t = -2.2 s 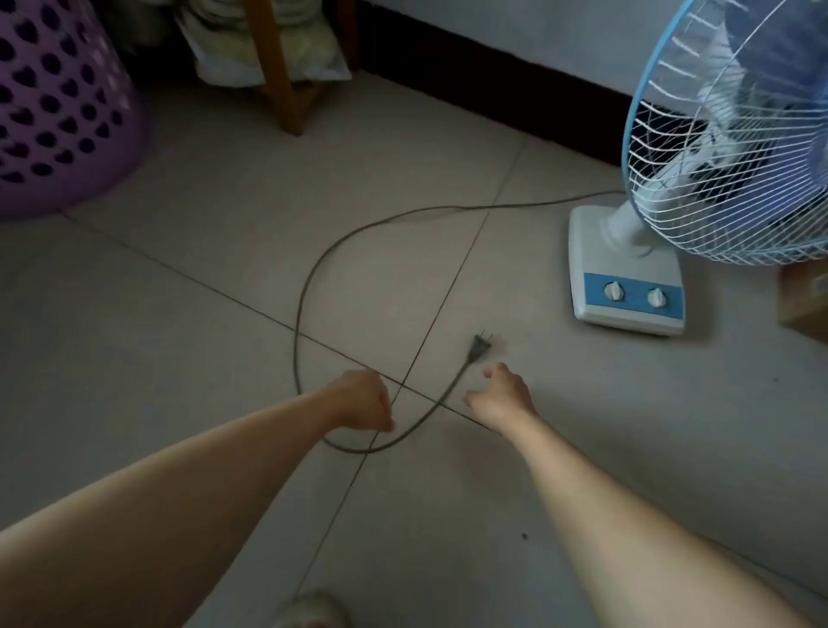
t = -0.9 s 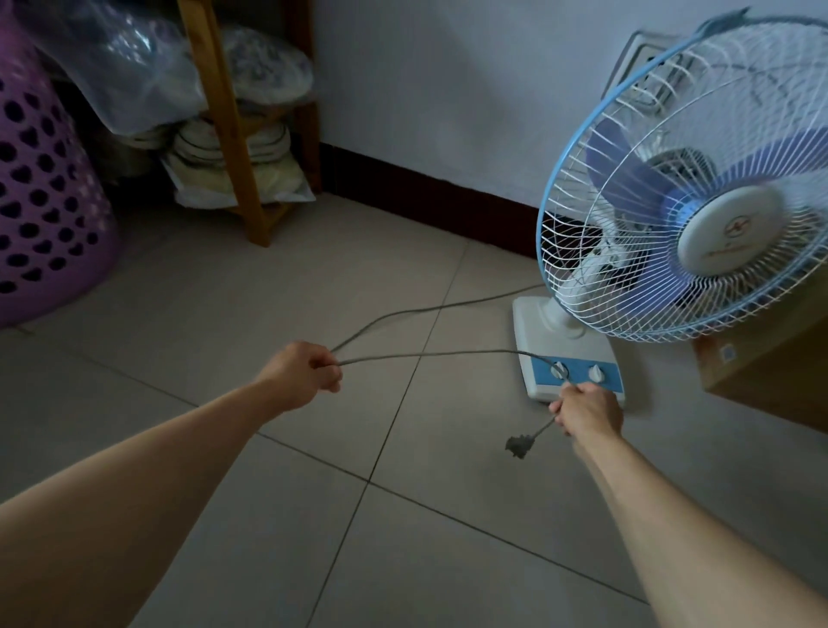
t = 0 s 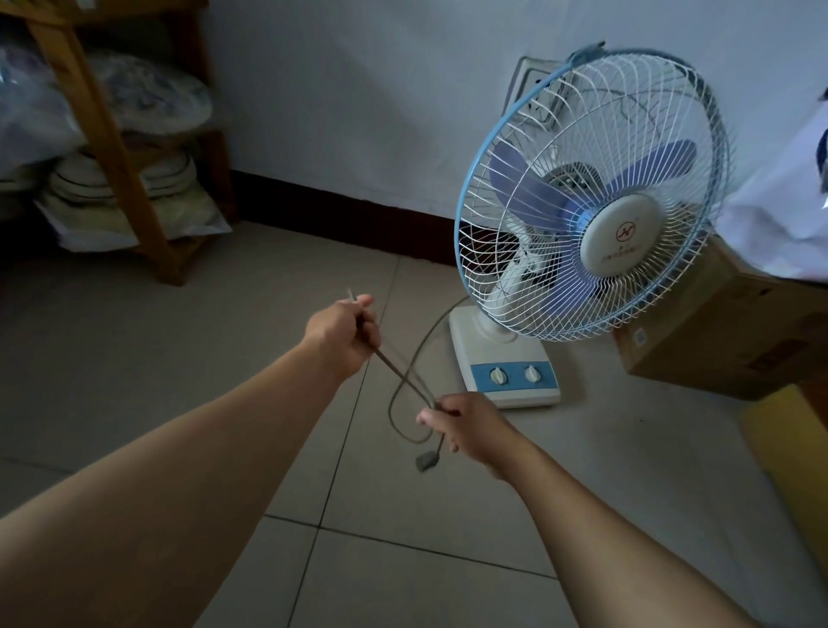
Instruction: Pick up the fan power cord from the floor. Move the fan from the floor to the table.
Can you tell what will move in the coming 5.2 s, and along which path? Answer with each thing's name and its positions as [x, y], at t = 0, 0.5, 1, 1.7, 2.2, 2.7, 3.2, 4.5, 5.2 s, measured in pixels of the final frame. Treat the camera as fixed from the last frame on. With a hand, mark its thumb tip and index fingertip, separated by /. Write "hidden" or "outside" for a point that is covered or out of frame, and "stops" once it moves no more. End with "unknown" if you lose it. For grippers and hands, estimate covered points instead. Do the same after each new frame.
white and blue table fan: [569, 240] [569, 240] [569, 240] [546, 245] [532, 247] [524, 249] [519, 247] [563, 175] outside
gray power cord with plug: [404, 378] [442, 348] [422, 341] [428, 352] [409, 335] [407, 334] [403, 333] [435, 308] outside
left hand: [363, 311]/[375, 301] [465, 355]/[455, 356] [461, 330]/[484, 340] [466, 361]/[457, 350] [480, 352]/[453, 358] [470, 346]/[446, 366] [470, 347]/[435, 367] [495, 312]/[467, 335] outside
right hand: [424, 411]/[419, 426] [457, 362]/[456, 386] [495, 391]/[487, 381] [530, 383]/[551, 364] [513, 347]/[543, 351] [508, 352]/[536, 372] [513, 351]/[530, 384] [550, 316]/[568, 352] outside

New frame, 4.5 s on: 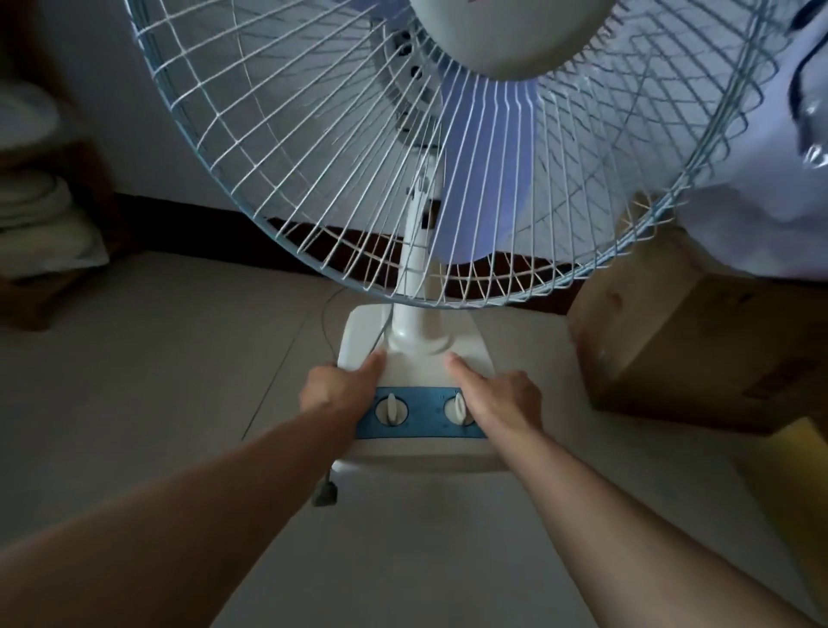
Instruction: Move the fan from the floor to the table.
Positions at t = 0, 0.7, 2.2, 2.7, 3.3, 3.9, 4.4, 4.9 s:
gray power cord with plug: [330, 343] outside hidden hidden hidden hidden hidden hidden
left hand: [380, 348]/[356, 379] outside unknown
right hand: [450, 350]/[477, 397] outside unknown

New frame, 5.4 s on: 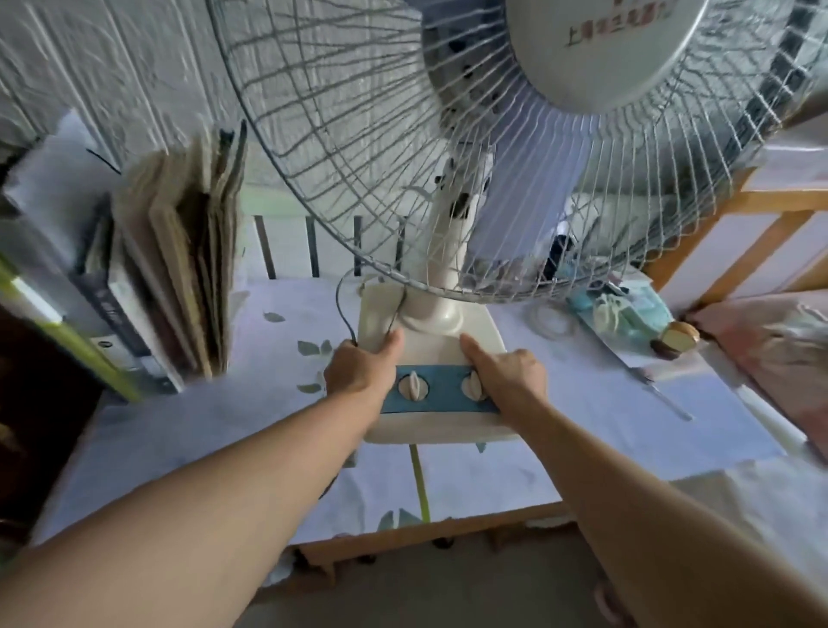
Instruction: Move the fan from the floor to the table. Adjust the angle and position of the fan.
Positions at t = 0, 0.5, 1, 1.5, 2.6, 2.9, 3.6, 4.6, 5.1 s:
white and blue table fan: [479, 149] [543, 217] [536, 244] [529, 251] [546, 256] [570, 244] stops
gray power cord with plug: [347, 326] [408, 376] [425, 380] [418, 392] [419, 408] [418, 405] [153, 425] [398, 447] [398, 447]
left hand: [397, 325]/[367, 352] [466, 359]/[432, 382] [472, 371]/[442, 399] [475, 379]/[442, 406] [436, 387]/[424, 396] [383, 404]/[378, 414] [190, 360]/[191, 376] [311, 395]/[316, 334] [422, 368]/[443, 320]
right hand: [465, 331]/[495, 364] [526, 367]/[551, 393] [523, 377]/[545, 402] [528, 376]/[559, 397] [535, 394]/[565, 386] [491, 424]/[520, 398] [336, 400]/[383, 376] [365, 417]/[420, 390] [426, 422]/[489, 391]

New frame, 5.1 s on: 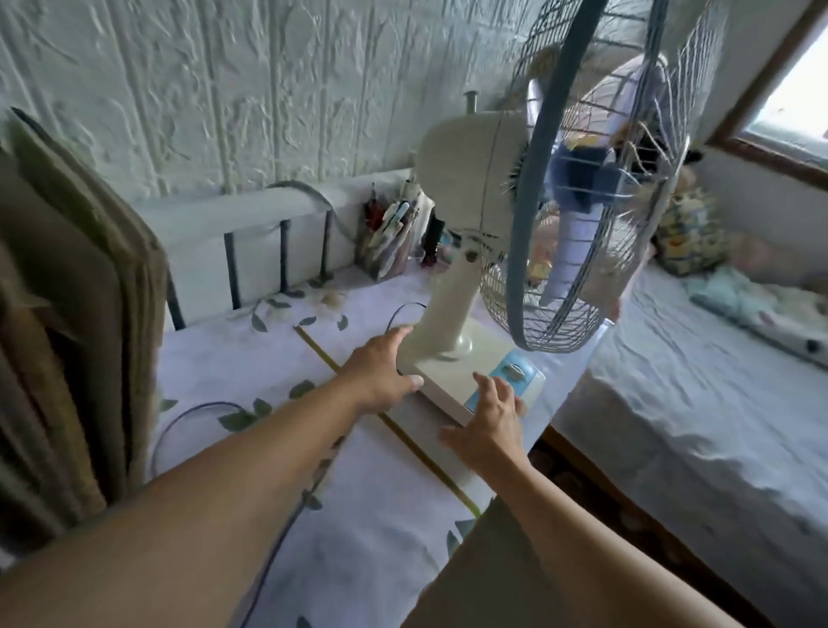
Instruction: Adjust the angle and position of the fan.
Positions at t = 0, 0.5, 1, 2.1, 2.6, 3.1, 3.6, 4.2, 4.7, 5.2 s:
white and blue table fan: [530, 207] [530, 210] [523, 218] [541, 220] [524, 221] [525, 229] [526, 228] [570, 204] [627, 149] [553, 159]
left hand: [425, 377]/[410, 321] [471, 294]/[460, 265] [474, 293]/[459, 271] [493, 314]/[468, 278] [501, 313]/[463, 298] [482, 329]/[481, 307] [511, 325]/[477, 305] [491, 333]/[458, 288] [466, 283]/[448, 251] [461, 256]/[461, 235]
right hand: [440, 428]/[476, 370] [465, 418]/[458, 363] [472, 406]/[461, 357] [492, 391]/[478, 346] [496, 366]/[470, 338] [458, 423]/[466, 348] [496, 419]/[474, 348] [505, 411]/[528, 319] [555, 271]/[620, 212] [510, 219]/[613, 189]

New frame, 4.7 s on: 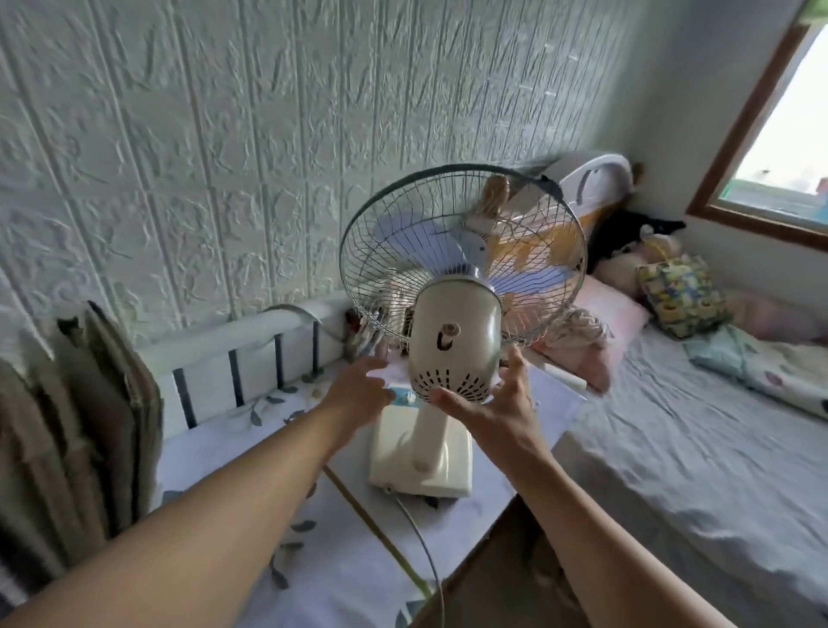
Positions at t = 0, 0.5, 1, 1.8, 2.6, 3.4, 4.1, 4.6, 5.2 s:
left hand: [391, 392]/[384, 364] [394, 368]/[400, 348] [428, 375]/[418, 381] [425, 367]/[419, 368] [428, 384]/[421, 369] [426, 373]/[420, 370] [425, 375]/[417, 369] [428, 378]/[422, 376] [423, 381]/[412, 372]
right hand: [422, 395]/[496, 337] [407, 351]/[488, 321] [414, 354]/[488, 321] [416, 350]/[488, 317] [415, 343]/[488, 314] [420, 328]/[476, 314] [415, 310]/[475, 311] stops

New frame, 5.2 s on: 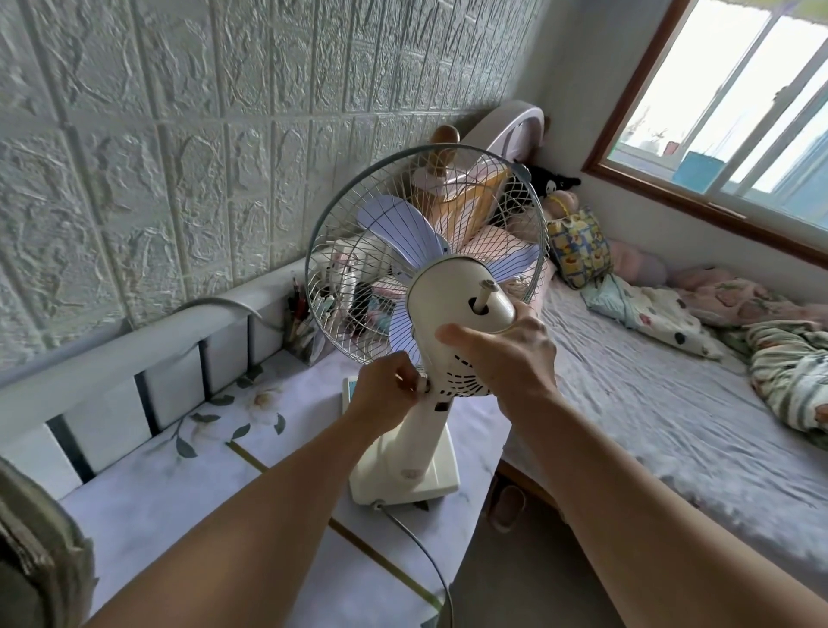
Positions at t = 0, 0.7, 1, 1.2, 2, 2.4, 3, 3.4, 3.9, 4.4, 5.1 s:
white and blue table fan: [436, 317] [437, 316] [436, 314] [435, 315] [437, 314] [435, 316] [438, 323] [442, 326] [442, 326] [432, 316] [409, 308]
left hand: [419, 388]/[412, 383] [412, 389]/[415, 380] [431, 385]/[425, 391] [422, 390]/[412, 390] [418, 389]/[407, 389] [414, 390]/[404, 356] [387, 384]/[388, 363] [400, 399]/[398, 373] [421, 432]/[394, 392] [458, 424]/[408, 412] [442, 419]/[409, 399]
right hand: [439, 326]/[489, 306] [441, 325]/[488, 307] [440, 324]/[487, 307] [438, 324]/[488, 305] [435, 325]/[490, 309] [430, 319]/[494, 306] [432, 321]/[500, 312] [479, 353]/[541, 343] [499, 423]/[525, 374] [473, 438]/[458, 402] [436, 441]/[436, 433]

